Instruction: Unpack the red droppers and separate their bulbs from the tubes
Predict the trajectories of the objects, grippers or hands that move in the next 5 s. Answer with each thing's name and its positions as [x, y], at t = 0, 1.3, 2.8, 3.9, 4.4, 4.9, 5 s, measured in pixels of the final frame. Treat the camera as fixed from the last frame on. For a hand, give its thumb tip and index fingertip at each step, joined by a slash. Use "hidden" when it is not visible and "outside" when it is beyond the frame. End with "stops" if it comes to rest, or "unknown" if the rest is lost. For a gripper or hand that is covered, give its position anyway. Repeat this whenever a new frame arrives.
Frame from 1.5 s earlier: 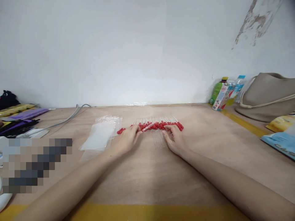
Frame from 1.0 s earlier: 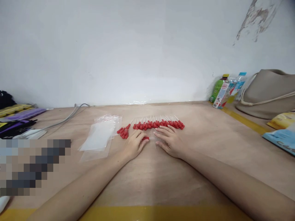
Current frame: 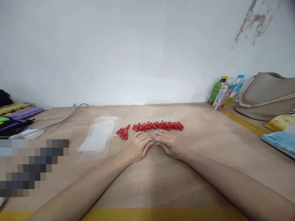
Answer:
red dropper bulb: [150, 141] [128, 121] hidden hidden hidden hidden hidden
clear dropper tube: [155, 141] [164, 131] hidden hidden hidden hidden hidden
left hand: [152, 143]/[154, 142] [128, 123]/[130, 122] [128, 122]/[125, 124] [150, 144]/[149, 142] [153, 144]/[155, 140] stops
right hand: [158, 143]/[151, 140] [169, 135]/[165, 131] [165, 134]/[162, 134] [159, 144]/[155, 140] [158, 145]/[154, 138] [158, 145]/[152, 140] [158, 145]/[152, 141]

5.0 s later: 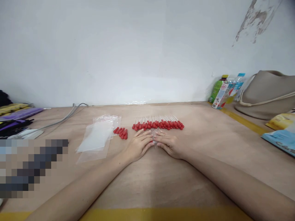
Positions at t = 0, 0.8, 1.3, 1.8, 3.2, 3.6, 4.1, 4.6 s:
red dropper bulb: [152, 142] [151, 145] [135, 128] [114, 126] hidden hidden hidden hidden
red dropper bulb: hidden hidden hidden hidden [145, 138] [149, 141] [151, 143] [152, 144]
clear dropper tube: [156, 142] [156, 145] [164, 131] [162, 136] hidden hidden hidden hidden
clear dropper tube: hidden hidden hidden hidden [155, 135] [157, 141] [156, 143] [156, 144]
left hand: [153, 144]/[155, 140] [152, 146]/[154, 146] [133, 129]/[136, 127] [121, 126]/[117, 125] [144, 137]/[142, 138] [146, 143]/[146, 143] [153, 146]/[155, 142] [154, 146]/[155, 145]
right hand: [158, 145]/[152, 140] [163, 148]/[155, 145] [170, 133]/[166, 130] [165, 137]/[162, 136] [163, 135]/[164, 121] [158, 144]/[154, 134] [158, 146]/[153, 141] [158, 146]/[152, 143]

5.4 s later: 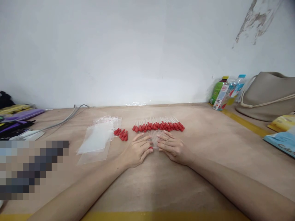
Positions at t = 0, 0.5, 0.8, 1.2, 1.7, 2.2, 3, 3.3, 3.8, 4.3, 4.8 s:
red dropper bulb: [151, 148] [123, 122] [118, 126] [113, 126] hidden hidden hidden hidden hidden hidden hidden
red dropper bulb: hidden hidden hidden hidden hidden [131, 124] [148, 142] [151, 144] [152, 146] [151, 147] [122, 126]
clear dropper tube: [156, 148] [165, 132] [166, 136] hidden hidden hidden hidden hidden hidden hidden hidden
clear dropper tube: hidden hidden hidden hidden hidden [140, 119] [157, 143] [156, 144] [156, 146] [156, 147] [163, 131]
left hand: [151, 150]/[153, 149] [124, 125]/[125, 124] [119, 127]/[117, 124] [119, 123]/[117, 125] [141, 132]/[135, 130] [132, 127]/[131, 127] [149, 146]/[151, 141] [154, 147]/[155, 145] [154, 148]/[154, 149] [152, 149]/[154, 148] [124, 129]/[126, 127]
right hand: [162, 149]/[156, 147] [170, 136]/[166, 132] [170, 137]/[167, 135] [166, 137]/[163, 135] [166, 136]/[162, 135] [166, 134]/[164, 132] [159, 144]/[157, 144] [157, 147]/[155, 142] [159, 148]/[154, 148] [162, 150]/[156, 148] [169, 135]/[165, 131]

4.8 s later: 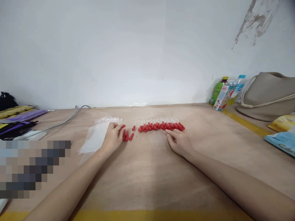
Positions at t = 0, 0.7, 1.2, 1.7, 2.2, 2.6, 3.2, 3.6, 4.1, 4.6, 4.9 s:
red dropper bulb: [131, 137] [131, 137] [131, 133] [146, 139] [151, 141] [153, 143] [154, 145] [153, 145] [146, 142] [119, 126] [121, 129]
clear dropper tube: hidden hidden hidden [157, 132] [159, 141] [157, 144] [158, 146] [157, 146] [163, 140] [168, 133] [167, 137]
left hand: [125, 129]/[127, 127] [135, 135]/[130, 135] [130, 132]/[128, 134] [146, 140]/[145, 141] [150, 142]/[150, 141] [154, 145]/[155, 142] [155, 146]/[154, 146] [154, 146]/[152, 147] [147, 143]/[146, 145] [119, 128]/[121, 123] [122, 131]/[125, 129]
right hand: [169, 135]/[165, 132] [165, 138]/[164, 137] [161, 142]/[163, 138] [168, 133]/[166, 133] [161, 142]/[159, 137] [160, 145]/[157, 142] [160, 146]/[158, 147] [162, 146]/[160, 146] [167, 140]/[164, 139] [173, 136]/[170, 135] [171, 137]/[167, 137]

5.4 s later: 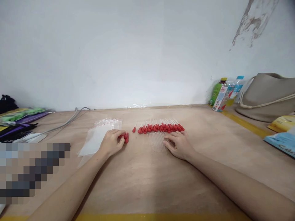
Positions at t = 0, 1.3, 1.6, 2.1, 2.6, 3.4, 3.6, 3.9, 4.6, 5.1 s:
red dropper bulb: [134, 130] [133, 132] [145, 143] [149, 144] [151, 148] [147, 148] [143, 143] [118, 126] [114, 131] hidden
clear dropper tube: hidden hidden [156, 134] [157, 144] [155, 148] [157, 147] [162, 138] [167, 134] [164, 140] hidden
left hand: [123, 137]/[126, 134] [135, 132]/[135, 134] [143, 145]/[144, 144] [146, 147]/[148, 143] [152, 150]/[153, 147] [147, 148]/[149, 147] [141, 143]/[143, 141] [119, 128]/[119, 123] [119, 129]/[117, 131] [138, 129]/[135, 128]
right hand: [165, 141]/[165, 140] [168, 138]/[165, 136] [173, 132]/[169, 129] [161, 147]/[159, 144] [157, 150]/[155, 147] [166, 148]/[160, 146] [169, 139]/[165, 137] [173, 138]/[170, 136] [164, 142]/[164, 138] [169, 136]/[167, 136]

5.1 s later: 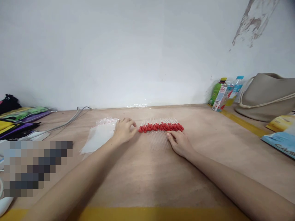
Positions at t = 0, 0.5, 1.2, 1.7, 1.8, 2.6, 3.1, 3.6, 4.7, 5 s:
red dropper bulb: hidden [141, 128] [147, 143] [151, 146] [151, 145] [143, 142] [109, 124] [112, 127] hidden hidden
clear dropper with red bulb: hidden hidden hidden hidden hidden hidden hidden hidden [150, 139] [152, 145]
clear dropper tube: hidden hidden [156, 143] [156, 147] [155, 145] [163, 140] [168, 135] [166, 139] hidden hidden
left hand: [138, 128]/[135, 128] [144, 123]/[141, 127] [146, 144]/[145, 143] [153, 147]/[153, 146] [153, 147]/[153, 145] [144, 142]/[144, 144] [114, 124]/[113, 121] [116, 123]/[117, 124] [143, 141]/[143, 140] [145, 146]/[145, 146]
right hand: [169, 135]/[166, 135] [170, 134]/[167, 134] [157, 147]/[154, 140] [156, 147]/[156, 147] [156, 148]/[153, 145] [167, 140]/[163, 138] [173, 137]/[171, 136] [168, 139]/[167, 138] [167, 137]/[168, 125] [159, 149]/[156, 140]

